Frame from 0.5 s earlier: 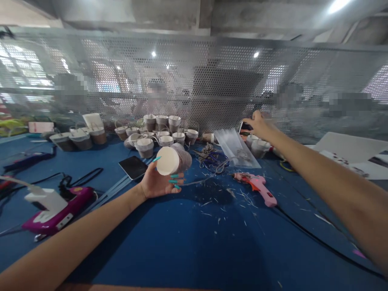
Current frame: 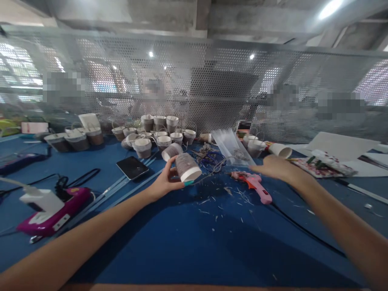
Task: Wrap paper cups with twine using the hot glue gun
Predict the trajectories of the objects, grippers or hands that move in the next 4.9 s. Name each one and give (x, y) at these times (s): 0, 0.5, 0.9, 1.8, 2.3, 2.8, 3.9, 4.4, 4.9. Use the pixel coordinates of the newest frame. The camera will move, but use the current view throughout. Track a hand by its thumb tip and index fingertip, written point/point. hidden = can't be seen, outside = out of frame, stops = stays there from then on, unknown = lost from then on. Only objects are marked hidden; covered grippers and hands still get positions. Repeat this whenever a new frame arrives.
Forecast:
twine-wrapped paper cup: (188, 167) (192, 174) (188, 170) (185, 173) (184, 166) (168, 155) (187, 171) (182, 173) (179, 173)
pink hot glue gun: (253, 183) (251, 180) (250, 168) (244, 170) (241, 172) (242, 172) (241, 177) hidden hidden
left hand: (185, 183)/(179, 157) (188, 189)/(187, 161) (187, 186)/(183, 160) (185, 187)/(181, 156) (185, 184)/(173, 156) (170, 162)/(166, 149) (185, 179)/(182, 159) (181, 180)/(176, 160) (179, 173)/(178, 151)
right hand: (245, 165)/(255, 163) (244, 184)/(247, 181) (243, 176)/(251, 170) unknown

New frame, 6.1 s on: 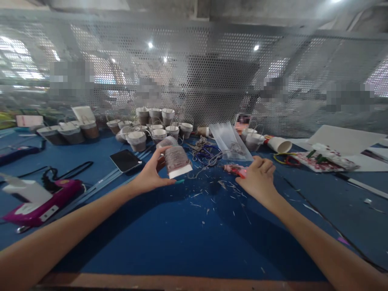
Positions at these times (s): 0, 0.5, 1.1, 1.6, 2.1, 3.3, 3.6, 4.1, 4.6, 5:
twine-wrapped paper cup: (178, 162) (189, 174) (182, 164) (172, 155) (166, 153) (177, 166) (181, 169) (181, 168) (179, 166) (179, 165)
pink hot glue gun: (241, 171) (248, 175) (248, 175) (248, 175) (248, 175) (241, 152) (218, 166) (217, 167) (220, 163) (221, 162)
grey twine: (205, 154) (205, 154) (207, 163) (208, 165) (203, 152) stops
left hand: (176, 181)/(172, 148) (185, 197)/(183, 161) (180, 183)/(173, 153) (172, 172)/(162, 146) (169, 170)/(158, 142) (179, 180)/(175, 154) (182, 184)/(178, 157) (181, 182)/(177, 157) (181, 180)/(174, 157) (180, 180)/(173, 156)
right hand: (237, 176)/(249, 158) (207, 189)/(209, 170) (224, 178)/(221, 182) (224, 184)/(217, 166) (235, 173)/(230, 169) (237, 165)/(252, 145) (221, 177)/(230, 162) (222, 177)/(226, 165) (227, 174)/(229, 164) (226, 175)/(227, 164)

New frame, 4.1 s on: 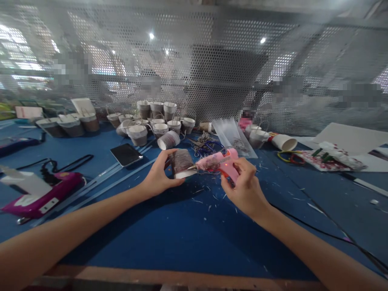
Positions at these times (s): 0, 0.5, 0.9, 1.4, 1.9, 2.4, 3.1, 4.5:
twine-wrapped paper cup: (183, 163) (180, 161) (181, 160) (182, 161) (185, 167) (183, 163) (182, 164) (172, 160)
pink hot glue gun: (221, 162) (224, 159) (225, 158) (250, 166) (266, 177) stops
grey twine: (206, 147) (206, 147) (206, 147) (206, 147) (206, 147) (209, 155) (208, 158) (207, 147)
left hand: (183, 178)/(178, 152) (182, 176)/(175, 151) (182, 176)/(175, 151) (182, 177)/(176, 151) (185, 182)/(181, 154) (182, 181)/(176, 152) (180, 179)/(179, 151) (170, 175)/(172, 148)
right hand: (226, 173)/(231, 161) (230, 171)/(234, 160) (230, 171)/(232, 160) (247, 163)/(257, 156) (208, 203)/(199, 191) (216, 186)/(216, 179) (223, 177)/(224, 174) (242, 163)/(273, 152)

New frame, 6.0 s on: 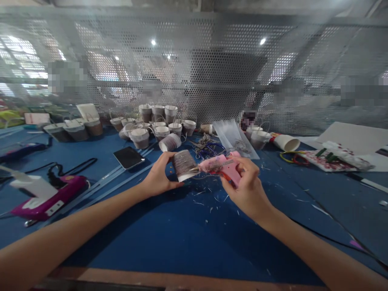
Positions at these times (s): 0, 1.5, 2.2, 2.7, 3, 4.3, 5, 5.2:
pink hot glue gun: (224, 166) (228, 160) (252, 169) (267, 177) (267, 177) (267, 177) (267, 177) (261, 173)
grey twine: (207, 150) (207, 150) (207, 150) (207, 150) (207, 150) (211, 158) stops
left hand: (183, 182)/(178, 157) (182, 180)/(176, 154) (181, 182)/(178, 155) (184, 184)/(182, 159) (183, 184)/(182, 158) (182, 183)/(182, 157) (178, 178)/(181, 150) (177, 177)/(175, 151)
right hand: (226, 174)/(234, 158) (236, 171)/(233, 161) (255, 172)/(266, 163) (210, 206)/(200, 194) (210, 203)/(206, 190) (229, 179)/(228, 176) (248, 174)/(267, 176) (254, 174)/(267, 177)

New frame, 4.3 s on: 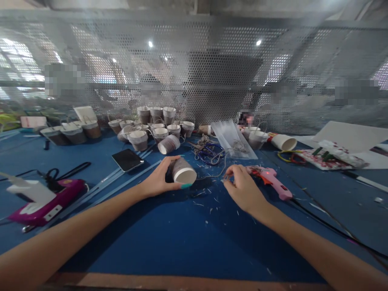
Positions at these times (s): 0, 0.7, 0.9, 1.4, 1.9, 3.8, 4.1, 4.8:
twine-wrapped paper cup: (184, 172) (181, 165) (178, 165) (181, 165) (183, 164) (185, 168) stops
pink hot glue gun: (269, 177) (269, 177) (259, 173) (248, 153) (226, 163) hidden (265, 176) (265, 176)
left hand: (182, 185)/(181, 158) (177, 180)/(180, 151) (176, 179)/(175, 153) (181, 182)/(176, 151) (181, 183)/(175, 152) (180, 185)/(176, 155) stops
right hand: (229, 179)/(228, 176) (247, 174)/(266, 176) (253, 174)/(266, 177) (241, 162)/(255, 162) (227, 173)/(241, 172) unknown

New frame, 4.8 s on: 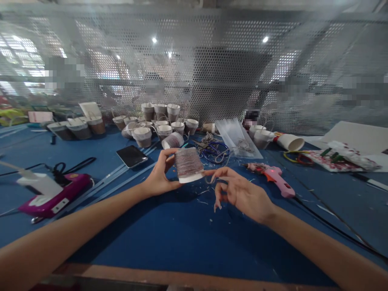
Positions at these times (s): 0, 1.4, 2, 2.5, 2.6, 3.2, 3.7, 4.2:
twine-wrapped paper cup: (189, 165) (197, 176) (189, 168) (189, 164) stops
pink hot glue gun: (271, 175) (271, 175) (271, 175) (267, 160) (261, 150) (232, 162) (230, 164) (228, 164)
left hand: (186, 183)/(179, 154) (196, 187)/(193, 159) (186, 183)/(185, 154) (188, 181)/(183, 152) stops
right hand: (226, 177)/(218, 179) (207, 208)/(200, 190) (253, 166)/(276, 161) (253, 165)/(267, 150) (251, 163)/(268, 150) (228, 174)/(250, 167) (228, 176)/(248, 169) (230, 178)/(245, 168)

